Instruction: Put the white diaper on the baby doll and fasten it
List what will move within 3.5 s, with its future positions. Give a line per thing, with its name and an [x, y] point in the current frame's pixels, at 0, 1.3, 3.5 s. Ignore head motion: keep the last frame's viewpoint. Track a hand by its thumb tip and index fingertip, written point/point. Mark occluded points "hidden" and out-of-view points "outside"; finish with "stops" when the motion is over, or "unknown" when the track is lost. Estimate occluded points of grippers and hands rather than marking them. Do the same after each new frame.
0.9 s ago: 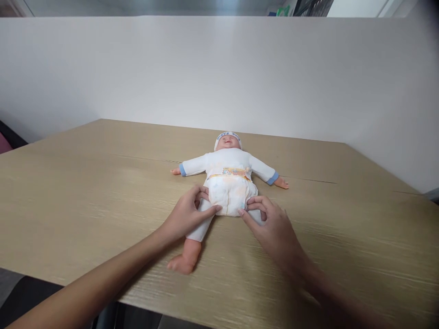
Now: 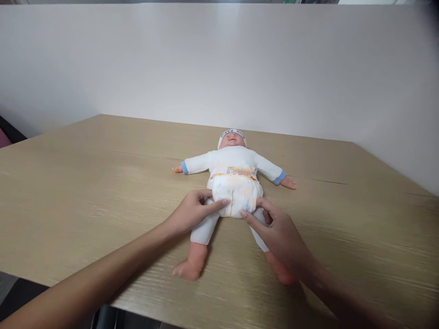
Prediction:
baby doll in white outfit: [233, 183] [233, 183] outside
white diaper: [234, 194] [235, 192] outside
left hand: [231, 201]/[225, 209] [198, 177]/[195, 171] unknown
right hand: [243, 211]/[249, 214] [273, 194]/[278, 183] outside

